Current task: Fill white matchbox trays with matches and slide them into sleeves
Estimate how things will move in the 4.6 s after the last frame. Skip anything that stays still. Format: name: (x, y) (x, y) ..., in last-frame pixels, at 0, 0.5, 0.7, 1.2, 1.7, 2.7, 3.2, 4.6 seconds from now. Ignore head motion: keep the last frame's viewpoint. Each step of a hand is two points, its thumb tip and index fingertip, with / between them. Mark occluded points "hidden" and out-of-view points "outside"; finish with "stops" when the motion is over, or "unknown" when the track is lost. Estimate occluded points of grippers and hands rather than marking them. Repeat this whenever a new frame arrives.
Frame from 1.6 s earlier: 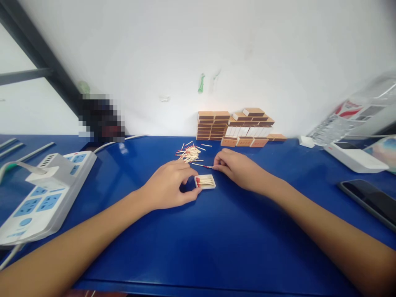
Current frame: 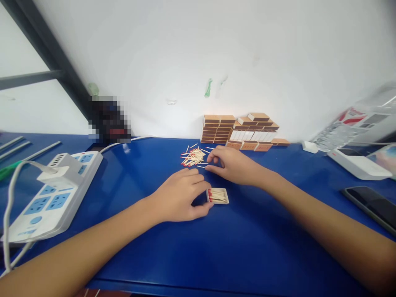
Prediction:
white matchbox tray with matches: (218, 196) (216, 193) (215, 191) (215, 188) (215, 189) (215, 191) (213, 186) (210, 176)
pair of red-tipped matches: (203, 166) (220, 174) (223, 172) (223, 171) (225, 171) (222, 171) (223, 171) hidden
left hand: (212, 202)/(210, 192) (211, 201)/(209, 192) (211, 199)/(209, 189) (210, 197)/(208, 188) (210, 197)/(208, 187) (211, 198)/(209, 188) (209, 194)/(208, 185) (204, 185)/(201, 179)
right hand: (208, 166)/(210, 164) (224, 171)/(229, 175) (229, 170)/(234, 173) (226, 169)/(228, 172) (227, 166)/(228, 170) (227, 170)/(232, 174) (230, 169)/(231, 174) unknown

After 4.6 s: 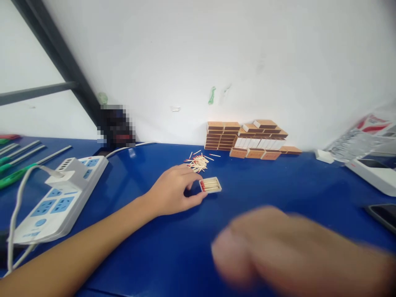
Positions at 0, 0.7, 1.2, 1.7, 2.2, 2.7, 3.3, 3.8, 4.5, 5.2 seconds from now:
white matchbox tray with matches: (210, 186) (210, 192) (212, 194) (212, 195) (206, 185) (209, 192) (214, 198) (212, 196) stops
red-tipped match: (215, 155) (215, 155) (215, 155) (208, 157) (210, 156) (208, 189) hidden hidden hidden hidden
small bunch of matches: hidden hidden hidden hidden hidden hidden (201, 162) (202, 161) (230, 184) (228, 187)
left hand: (204, 195)/(201, 188) (206, 201)/(204, 193) (207, 204)/(205, 195) (207, 204)/(204, 196) (203, 192)/(197, 190) (205, 199)/(200, 194) (209, 207)/(206, 197) (208, 205)/(204, 197) (209, 205)/(207, 196) (209, 202)/(208, 193)

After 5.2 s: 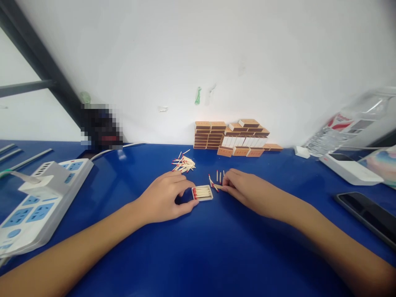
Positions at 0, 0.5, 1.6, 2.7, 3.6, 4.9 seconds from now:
small bunch of matches: (217, 186) (218, 184) hidden (206, 202) stops
left hand: (197, 201)/(197, 192) (196, 201)/(198, 192) (202, 209)/(195, 206) (203, 207)/(199, 198) (201, 206)/(188, 205) (201, 203)/(197, 196)
right hand: (224, 187)/(229, 192) (223, 182)/(227, 186) (201, 199)/(208, 203) (206, 203)/(211, 205) (199, 199)/(201, 203) (206, 209)/(207, 203)

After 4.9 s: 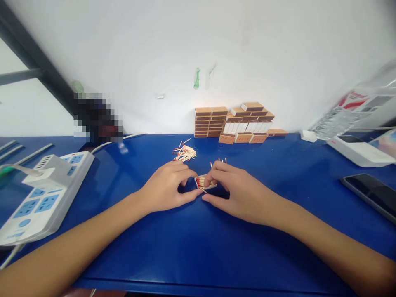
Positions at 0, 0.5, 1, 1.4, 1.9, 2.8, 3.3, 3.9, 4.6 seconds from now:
pair of red-tipped matches: hidden hidden (222, 174) (219, 174) (208, 183) (204, 185) (205, 185) (208, 184) hidden
right hand: (207, 195)/(208, 189) (209, 182)/(207, 186) (230, 161)/(226, 161) (223, 173)/(228, 178) (211, 179)/(212, 184) (205, 189)/(208, 194) (208, 185)/(210, 190) (212, 181)/(214, 185) (247, 142)/(250, 147)

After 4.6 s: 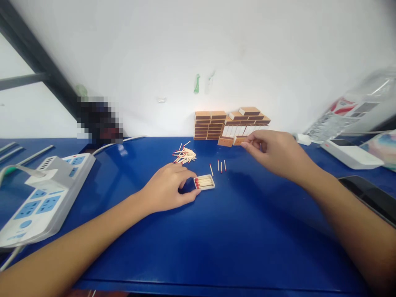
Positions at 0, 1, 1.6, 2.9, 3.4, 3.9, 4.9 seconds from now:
white matchbox tray with matches: (205, 182) (202, 171) (202, 165) (202, 165) hidden hidden hidden
orange matchbox sleeve: hidden hidden (218, 157) (217, 159) (204, 172) (207, 113) (217, 109)
left hand: (198, 190)/(198, 182) (198, 181)/(196, 172) (198, 176)/(197, 162) (199, 176)/(199, 162) (203, 190)/(201, 165) (202, 126)/(199, 115) (184, 158)/(186, 155)

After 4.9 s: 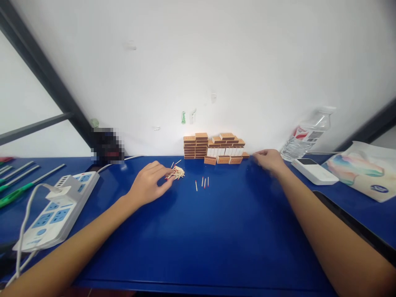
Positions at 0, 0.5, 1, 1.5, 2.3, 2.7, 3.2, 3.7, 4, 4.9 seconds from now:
white matchbox tray: (274, 159) (274, 159) (274, 157) (245, 172) (183, 203) (183, 203) (185, 201) stops
red-tipped match: (209, 181) (209, 181) (209, 181) (209, 181) (209, 181) (207, 185) (186, 197) hidden hidden hidden
red-tipped match: (205, 183) (205, 183) (205, 183) (205, 183) (205, 183) (205, 183) (203, 183) (201, 183) (193, 190) (185, 199)
red-tipped match: (197, 186) (197, 186) (197, 186) (197, 186) (197, 186) (197, 186) (197, 186) (197, 186) (197, 186) (186, 201)
left hand: (172, 178)/(174, 175) (169, 180)/(171, 175) (168, 178)/(169, 173) (168, 179)/(170, 174) (181, 212)/(181, 198) (179, 209)/(178, 201) (180, 208)/(179, 200) (182, 209)/(181, 201) stops
right hand: (256, 154)/(254, 157) (277, 152)/(278, 153) (267, 157)/(280, 156) (268, 157)/(272, 160) (211, 177)/(205, 178) (211, 181)/(213, 185) (195, 196)/(197, 199) (206, 181)/(208, 183) (199, 187)/(201, 191) (191, 192)/(192, 196)

